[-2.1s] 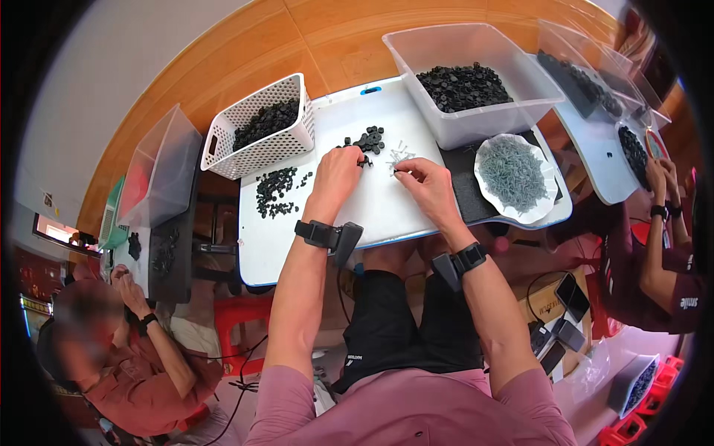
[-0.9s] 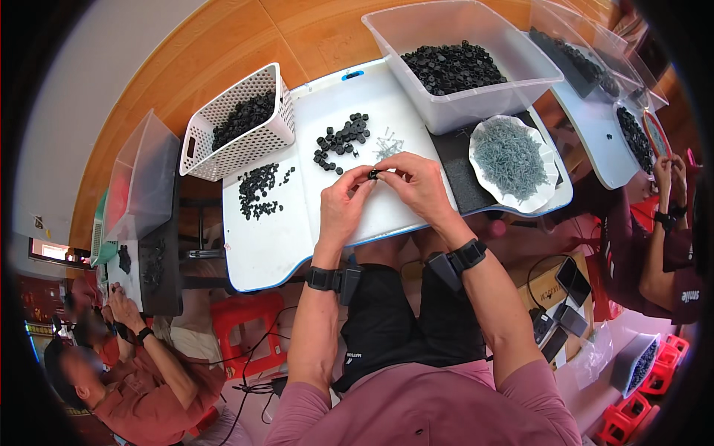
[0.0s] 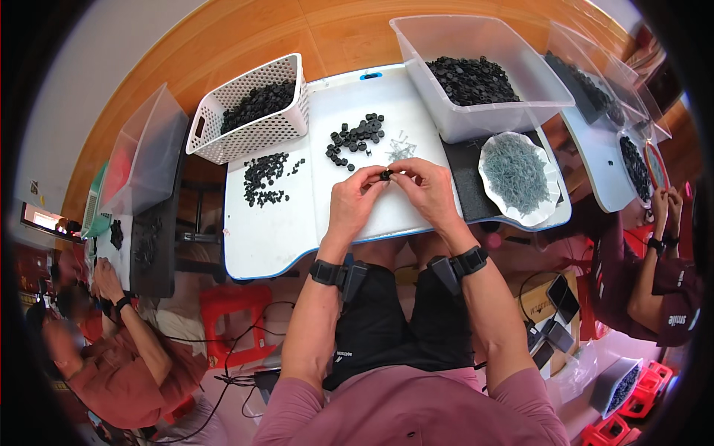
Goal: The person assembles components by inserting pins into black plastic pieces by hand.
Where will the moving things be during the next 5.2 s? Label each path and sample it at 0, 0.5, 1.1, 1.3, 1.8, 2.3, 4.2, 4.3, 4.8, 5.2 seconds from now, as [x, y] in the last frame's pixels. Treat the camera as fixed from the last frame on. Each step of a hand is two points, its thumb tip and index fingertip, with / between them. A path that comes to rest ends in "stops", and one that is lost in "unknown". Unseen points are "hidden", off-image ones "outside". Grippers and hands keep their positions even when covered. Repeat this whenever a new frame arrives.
grey pin: hidden hidden hidden hidden hidden [411, 154] [409, 152] [407, 154] [396, 157] [389, 170]
left hand: [383, 184]/[383, 168] [384, 183]/[381, 170] [385, 182]/[383, 169] [382, 181]/[383, 169] [383, 175]/[383, 168] [381, 179]/[378, 171] [352, 152]/[352, 138] [363, 157]/[364, 144] [385, 171]/[380, 161] [384, 176]/[379, 165]
right hand: [395, 177]/[391, 168] [396, 178]/[391, 172] [393, 179]/[389, 175] [391, 181]/[383, 171] [397, 173]/[394, 159] [418, 160]/[416, 153] [418, 155]/[415, 149] [415, 157]/[413, 151] [403, 162]/[402, 157] [397, 173]/[396, 167]

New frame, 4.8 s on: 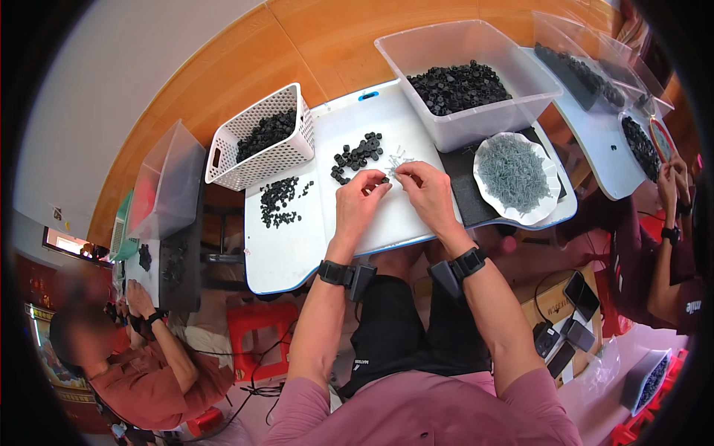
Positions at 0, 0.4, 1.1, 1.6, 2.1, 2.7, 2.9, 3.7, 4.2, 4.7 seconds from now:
grey pin: [394, 172] [390, 185] [392, 190] [392, 189] [392, 188] [392, 183] [387, 185] [395, 174] [392, 176] [388, 186]
left hand: [387, 186]/[382, 177] [386, 191]/[381, 181] [389, 194]/[386, 184] [389, 193]/[385, 184] [390, 192]/[386, 183] [387, 189]/[383, 179] [385, 191]/[383, 179] [364, 171]/[365, 167] [384, 192]/[378, 180] [389, 195]/[383, 184]
right hand: [402, 176]/[400, 171] [397, 187]/[395, 181] [398, 190]/[397, 184] [394, 190]/[393, 185] [395, 188]/[397, 184] [396, 185]/[394, 178] [392, 187]/[389, 180] [400, 178]/[397, 172] [398, 181]/[394, 173] [393, 189]/[391, 181]

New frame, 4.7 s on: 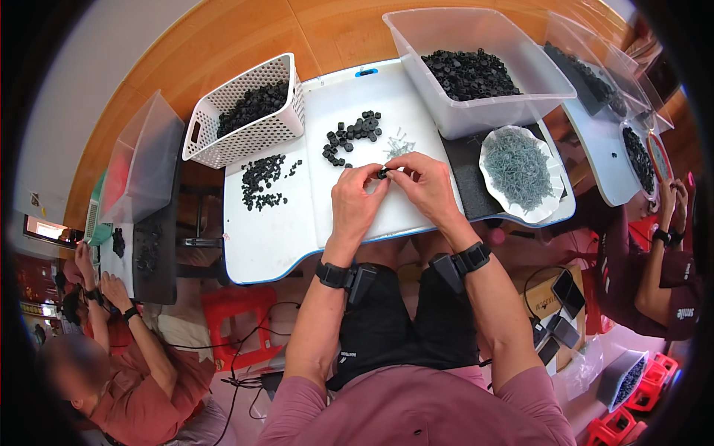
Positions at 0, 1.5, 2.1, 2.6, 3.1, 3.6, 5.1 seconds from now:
left hand: [387, 180]/[380, 167] [385, 182]/[379, 167] [385, 181]/[382, 170] [385, 180]/[380, 172] [380, 176]/[381, 166] [380, 177]/[380, 169] [337, 162]/[340, 147]
right hand: [392, 174]/[390, 164] [394, 172]/[390, 166] [392, 172]/[390, 167] [392, 175]/[390, 171] [392, 175]/[384, 166] [423, 153]/[422, 148] [409, 158]/[408, 155]

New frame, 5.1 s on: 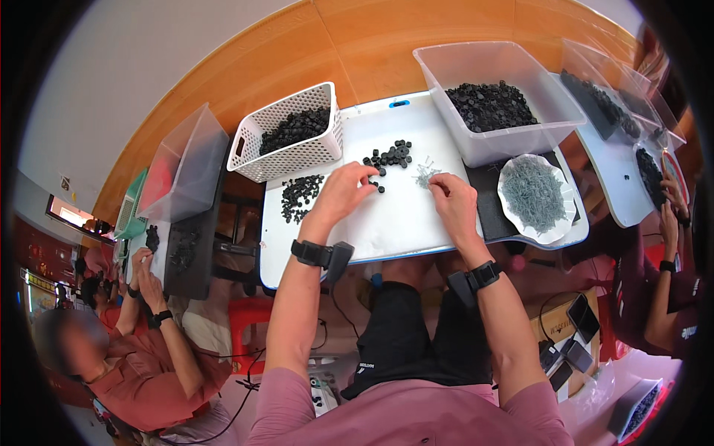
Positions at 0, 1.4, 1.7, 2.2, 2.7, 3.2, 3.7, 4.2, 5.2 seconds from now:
grey pin: [430, 182] [420, 191] [420, 190] [421, 186] [422, 183] [422, 184] [423, 183] [421, 187] [418, 193]
black plastic cap: hidden hidden hidden hidden [380, 172] [397, 189] [401, 196] [408, 191] [413, 197]
left hand: [370, 186]/[374, 172] [419, 199]/[416, 189] [420, 197]/[416, 188] [419, 197]/[415, 185] [380, 178]/[379, 169] [396, 194]/[390, 190] [383, 198]/[384, 183] [410, 200]/[407, 188] [417, 204]/[410, 188]
right hand: [435, 185]/[434, 181] [423, 194]/[425, 188] [424, 193]/[426, 186] [426, 189]/[423, 184] [427, 187]/[426, 181] [426, 188]/[425, 184] [426, 188]/[425, 183] [425, 189]/[425, 182] [422, 197]/[420, 190]

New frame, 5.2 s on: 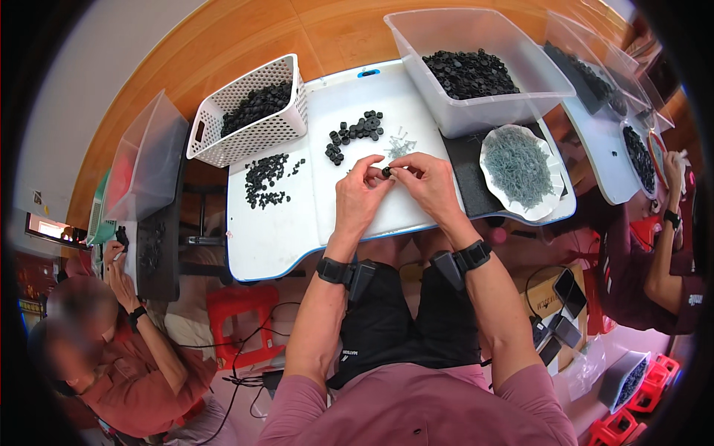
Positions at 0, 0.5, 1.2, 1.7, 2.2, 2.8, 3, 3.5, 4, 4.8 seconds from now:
black plastic cap: [386, 172] [388, 169] [386, 172] [385, 172] [382, 171] [384, 170] [383, 171] [376, 161] [366, 158] [340, 151]
grey pin: hidden hidden hidden hidden hidden [411, 149] [411, 152] [408, 149] [390, 166] [398, 144]
left hand: [390, 179]/[382, 162] [386, 179]/[382, 164] [385, 179]/[382, 165] [385, 178]/[383, 166] [384, 176]/[382, 166] [387, 177]/[386, 170] [387, 178]/[385, 171] [383, 169]/[377, 158] [372, 163]/[365, 155] [344, 157]/[339, 149]
right hand: [396, 171]/[394, 163] [397, 169]/[394, 162] [395, 172]/[392, 165] [395, 172]/[392, 167] [391, 176]/[385, 167] [418, 153]/[415, 144] [420, 153]/[416, 145] [414, 153]/[411, 146] [399, 166]/[392, 159] [403, 147]/[403, 145]

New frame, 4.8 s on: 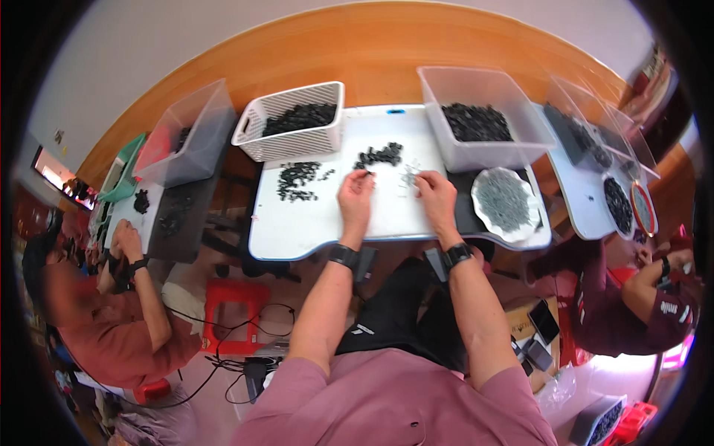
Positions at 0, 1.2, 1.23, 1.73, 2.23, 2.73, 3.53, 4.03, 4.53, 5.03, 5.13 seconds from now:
grey pin: [416, 176] [409, 193] [408, 192] [407, 197] [410, 192] [405, 195] [403, 195] [405, 194] [407, 192] [407, 196] [412, 192]
small black plastic insert: hidden [375, 194] [375, 194] [393, 196] [397, 194] [400, 196] [400, 197] [400, 197] [401, 196] [404, 195] [414, 192]
left hand: [373, 178]/[370, 171] [378, 199]/[374, 187] [379, 200]/[375, 188] [397, 201]/[394, 192] [399, 200]/[397, 190] stops
right hand: [420, 179]/[420, 178] [414, 193]/[415, 189] [413, 194]/[414, 190] [412, 197]/[412, 193] [415, 193]/[415, 188] [408, 195]/[409, 189] [408, 197]/[409, 190] [407, 195]/[409, 191] [407, 195]/[408, 190] [409, 198]/[407, 194] [416, 192]/[413, 186]

